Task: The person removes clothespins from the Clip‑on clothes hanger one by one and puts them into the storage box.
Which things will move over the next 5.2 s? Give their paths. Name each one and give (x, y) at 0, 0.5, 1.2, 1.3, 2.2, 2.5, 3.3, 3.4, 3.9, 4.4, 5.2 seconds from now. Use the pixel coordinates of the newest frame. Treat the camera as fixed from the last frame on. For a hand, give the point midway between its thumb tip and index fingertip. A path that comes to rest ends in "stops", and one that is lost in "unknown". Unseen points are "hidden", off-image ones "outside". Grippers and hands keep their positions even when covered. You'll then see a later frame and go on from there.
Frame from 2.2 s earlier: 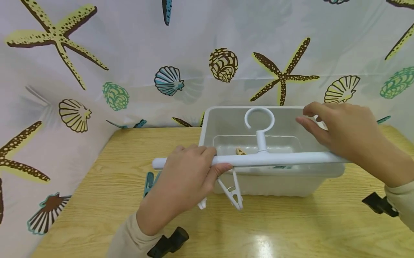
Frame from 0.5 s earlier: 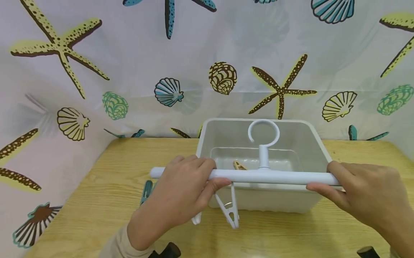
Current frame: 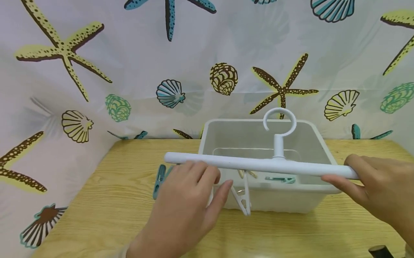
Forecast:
grey clothespin: (244, 197) (242, 197) (223, 177) (222, 177) (223, 180) (223, 179) (225, 182) (226, 181) (224, 183) (221, 180) (220, 184)
white clothespin: (199, 198) (200, 180) (196, 168) (194, 167) (196, 174) (197, 172) (196, 174) (197, 174) (197, 174) (201, 170) (205, 171)
teal clothespin: (160, 182) (170, 182) (170, 174) (168, 173) (174, 183) (175, 179) (174, 181) (174, 181) (175, 180) (179, 175) (182, 175)
left hand: (212, 179) (215, 196) (215, 174) (214, 172) (215, 179) (213, 180) (215, 179) (216, 179) (215, 181) (213, 178) (213, 183)

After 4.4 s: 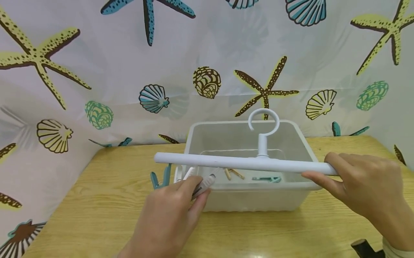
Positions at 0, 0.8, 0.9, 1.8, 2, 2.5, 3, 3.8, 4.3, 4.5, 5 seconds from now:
pale blue clip-on clothes hanger: (263, 163) (261, 164) (260, 163) (257, 167) (254, 167) (257, 174) (261, 171) (267, 168) (273, 166) stops
grey clothespin: (204, 185) (203, 188) (202, 189) (201, 153) (200, 145) (202, 136) (201, 134) (192, 138) (194, 139) (193, 140) (195, 144)
white clothespin: (183, 175) (188, 177) (188, 176) hidden hidden (184, 204) (188, 200) (200, 197) (203, 194) stops
teal clothespin: (160, 181) (164, 181) (164, 181) hidden hidden (166, 217) (170, 209) (177, 198) (181, 194) stops
right hand: (301, 171) (300, 173) (299, 173) (294, 173) (291, 173) (293, 176) (295, 175) (298, 171) (304, 170) stops

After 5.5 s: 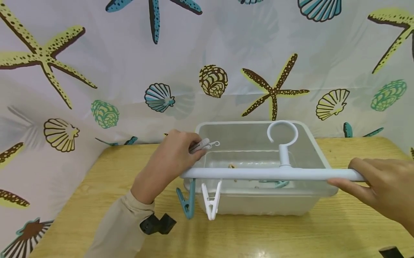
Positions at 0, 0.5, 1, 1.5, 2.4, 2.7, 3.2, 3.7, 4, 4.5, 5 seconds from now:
pale blue clip-on clothes hanger: (285, 173) (287, 172) (286, 164) (276, 161) (277, 159) (278, 157) (276, 161) (274, 158) (278, 154) (273, 152) (269, 155)
grey clothespin: (201, 145) (217, 172) stops
white clothespin: (212, 202) (212, 202) (209, 191) (201, 186) (202, 179) (205, 179) (211, 185) (212, 180) (214, 171) (201, 162) (185, 165)
teal clothespin: (188, 201) (188, 202) (184, 190) (176, 178) (178, 182) (179, 179) (176, 183) (178, 175) (182, 165) (166, 158) (158, 151)
left hand: (193, 149) (189, 147) (172, 155) (187, 189) (189, 192) (192, 190) (200, 197) (201, 192) (204, 179) (193, 164) (178, 166)
right hand: (320, 176) (323, 176) (322, 171) (313, 167) (314, 167) (315, 167) (312, 170) (311, 170) (312, 168) (309, 170) (305, 174)

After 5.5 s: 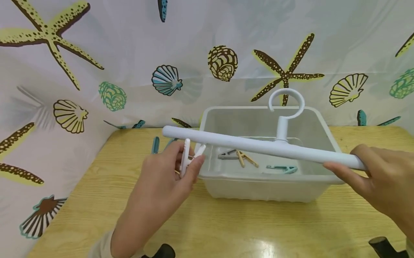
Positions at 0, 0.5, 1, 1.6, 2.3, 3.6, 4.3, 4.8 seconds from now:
pale blue clip-on clothes hanger: (281, 148) (279, 158) (274, 160) (276, 159) (276, 160) (274, 167) stops
white clothespin: (190, 157) (191, 172) (197, 173) (200, 178) (202, 178) (194, 179) (193, 154) (202, 147)
teal clothespin: (160, 145) (159, 165) (166, 171) (168, 170) (169, 171) hidden hidden (164, 205)
left hand: (189, 159) (186, 171) (187, 173) (192, 175) (194, 178) (189, 176) (188, 154) (189, 145)
right hand: (319, 164) (317, 164) (314, 165) (313, 165) (314, 168) (311, 172) (317, 172) (318, 172)

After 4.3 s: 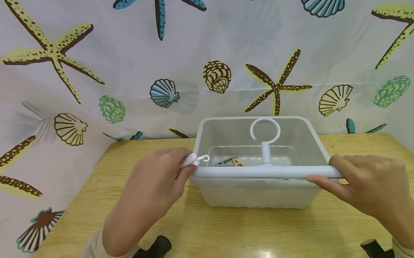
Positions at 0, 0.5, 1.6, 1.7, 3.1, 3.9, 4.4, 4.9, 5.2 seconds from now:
pale blue clip-on clothes hanger: (267, 171) (267, 171) (268, 169) (268, 169) (275, 167) (284, 163) (284, 161) (276, 167) (275, 166)
white clothespin: (190, 161) (199, 154) (202, 144) (203, 144) (197, 144) (253, 177) stops
teal clothespin: hidden (163, 211) (167, 201) (167, 201) (173, 196) (182, 190) (179, 186) (169, 199) (172, 196)
left hand: (186, 161) (187, 152) (190, 147) (191, 148) (187, 148) (190, 136) (180, 148) (171, 166) (170, 168)
right hand: (307, 175) (308, 175) (308, 173) (308, 173) (313, 170) (320, 166) (318, 166) (313, 169) (311, 168)

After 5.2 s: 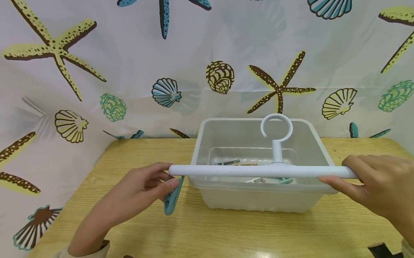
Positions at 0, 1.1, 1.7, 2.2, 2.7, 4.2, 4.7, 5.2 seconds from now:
pale blue clip-on clothes hanger: (278, 169) (281, 166) (282, 164) (283, 161) (281, 168) (272, 172) stops
teal clothespin: (172, 196) (177, 190) (178, 186) (174, 178) (168, 195) (166, 192) (166, 182) (163, 184)
left hand: (171, 169) (171, 196) (172, 191) (172, 173) (171, 180) (161, 192) (154, 187) (155, 189)
right hand: (315, 172) (316, 171) (317, 170) (316, 170) (314, 172) (307, 177) stops

